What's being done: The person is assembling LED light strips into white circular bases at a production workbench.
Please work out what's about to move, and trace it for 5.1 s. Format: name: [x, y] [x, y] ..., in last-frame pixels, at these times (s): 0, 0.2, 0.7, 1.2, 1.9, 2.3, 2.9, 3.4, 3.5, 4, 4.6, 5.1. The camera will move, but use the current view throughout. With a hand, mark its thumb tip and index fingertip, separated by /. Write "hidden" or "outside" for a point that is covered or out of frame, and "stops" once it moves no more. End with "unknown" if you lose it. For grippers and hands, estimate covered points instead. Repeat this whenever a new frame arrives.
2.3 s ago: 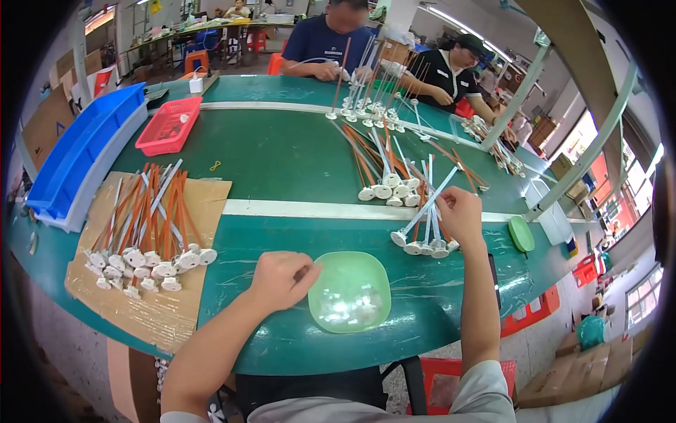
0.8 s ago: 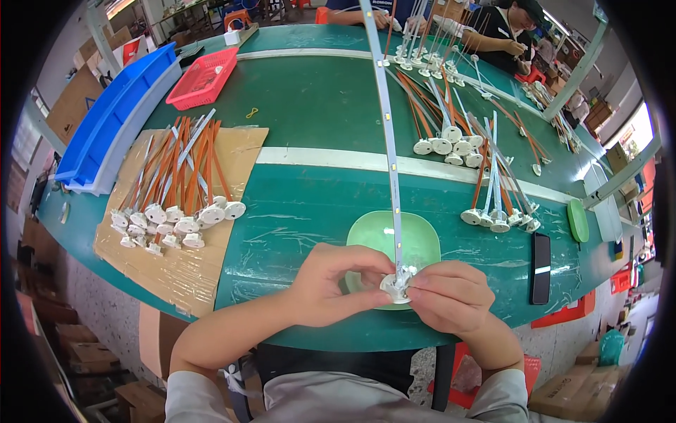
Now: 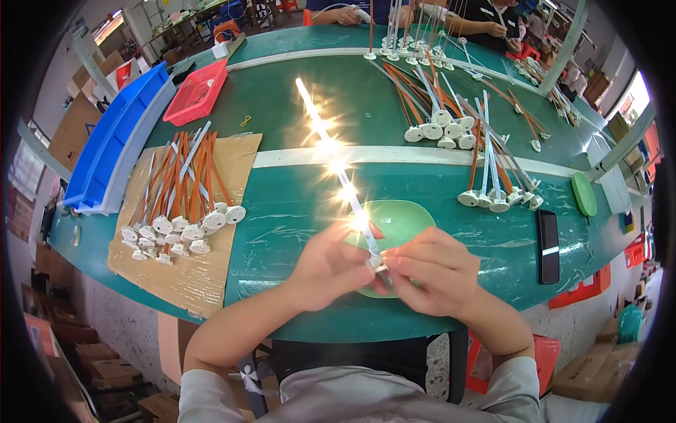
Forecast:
LED strip with white round base: [340, 174] [339, 177] [291, 161] [293, 158] [279, 169] [284, 245] [284, 228] [290, 244] [291, 235] [233, 199] hidden hidden
left hand: [372, 274]/[378, 226] [371, 268]/[378, 225] [358, 235]/[347, 197] [365, 239]/[356, 207] [359, 237]/[345, 205] [357, 262]/[349, 205] [356, 279]/[367, 232] [361, 272]/[361, 222] [364, 268]/[364, 221] [335, 241]/[338, 204] [156, 201]/[139, 215] [359, 209]/[351, 214]
right hand: [393, 266]/[393, 258] [396, 261]/[393, 256] [400, 233]/[395, 224] [386, 259]/[381, 245] [388, 248]/[381, 241] [383, 262]/[384, 255] [383, 272]/[380, 267] [383, 262]/[389, 259] [384, 262]/[389, 258] [382, 261]/[389, 240] [385, 259]/[387, 238] [485, 212]/[481, 183]

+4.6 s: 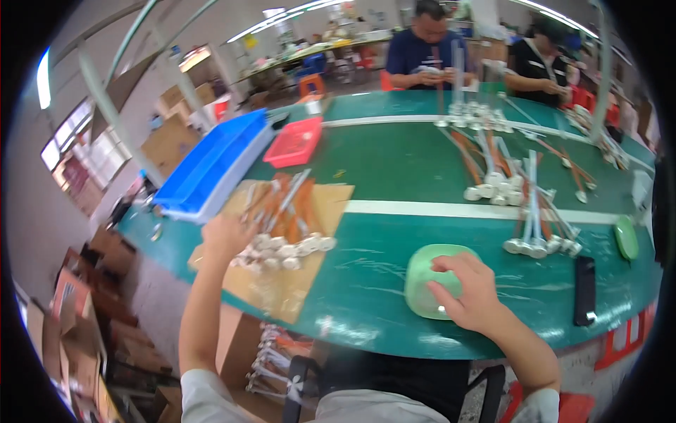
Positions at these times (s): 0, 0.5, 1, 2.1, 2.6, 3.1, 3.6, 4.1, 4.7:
orange-backed LED strip with white round base: hidden hidden [549, 203] [526, 197] [407, 207] [369, 228] [352, 229] [335, 236] [372, 203]
orange-backed LED strip with white round base: hidden hidden hidden [557, 188] [486, 203] [375, 208] [367, 213] [382, 196] [429, 206]
left hand: [252, 223]/[233, 231] [418, 249]/[412, 253] [407, 262]/[398, 272] [510, 272]/[509, 255] [458, 303]/[468, 272] [425, 291]/[432, 259] [430, 292]/[432, 260] [433, 293]/[435, 261] [432, 276]/[431, 252]
right hand: [433, 284]/[436, 267] [522, 257]/[518, 231] [564, 216]/[567, 215] [538, 224]/[545, 236] [475, 243]/[481, 243] [436, 292]/[450, 260] [438, 291]/[449, 259] [450, 286]/[450, 253] [476, 242]/[479, 221]

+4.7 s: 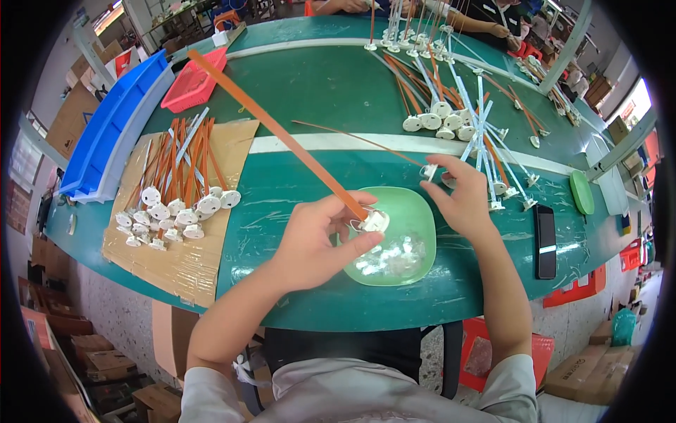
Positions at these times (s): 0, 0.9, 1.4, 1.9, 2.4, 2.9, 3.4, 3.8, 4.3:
orange-backed LED strip with white round base: [287, 140] [348, 125] [331, 132] [335, 164] [334, 134] [406, 134] [389, 144] [377, 151] [337, 147]
left hand: [377, 236]/[373, 203] [367, 269]/[381, 220] [369, 272]/[380, 223] [372, 267]/[378, 231] [368, 267]/[382, 226] [358, 265]/[389, 235] [360, 269]/[388, 235] [356, 270]/[387, 239] [368, 277]/[381, 231]
right hand: [427, 185]/[430, 160] [386, 258]/[383, 245] [388, 257]/[388, 247] [384, 260]/[390, 245] [384, 260]/[387, 254] [393, 265]/[384, 262] [391, 265]/[382, 260] [386, 265]/[379, 262] [385, 259]/[389, 247]

